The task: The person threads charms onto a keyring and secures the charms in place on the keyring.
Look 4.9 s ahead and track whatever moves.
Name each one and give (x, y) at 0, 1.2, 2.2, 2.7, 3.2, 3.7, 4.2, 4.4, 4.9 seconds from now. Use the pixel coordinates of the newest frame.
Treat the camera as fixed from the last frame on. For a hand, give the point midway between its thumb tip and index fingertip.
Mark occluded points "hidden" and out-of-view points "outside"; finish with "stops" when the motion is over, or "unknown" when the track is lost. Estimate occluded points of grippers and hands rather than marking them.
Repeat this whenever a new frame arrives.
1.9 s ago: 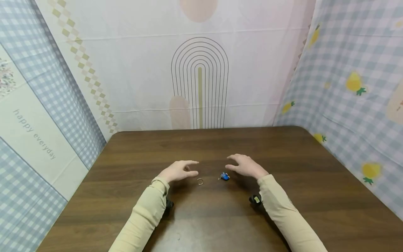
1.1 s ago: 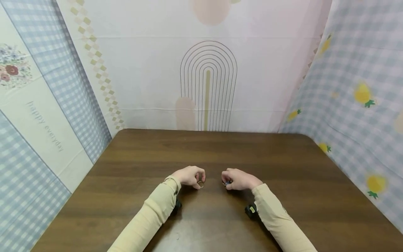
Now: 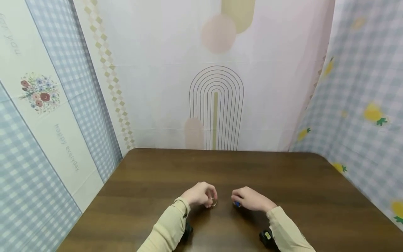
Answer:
metal keyring: (213, 202) (221, 186) (222, 186) (221, 185) (222, 181) (223, 180) stops
small blue charm: (237, 204) (233, 192) stops
left hand: (213, 202) (223, 184) (223, 183) (224, 183) (223, 179) stops
right hand: (234, 199) (229, 188) (227, 187) (229, 185) (229, 184) (230, 182) stops

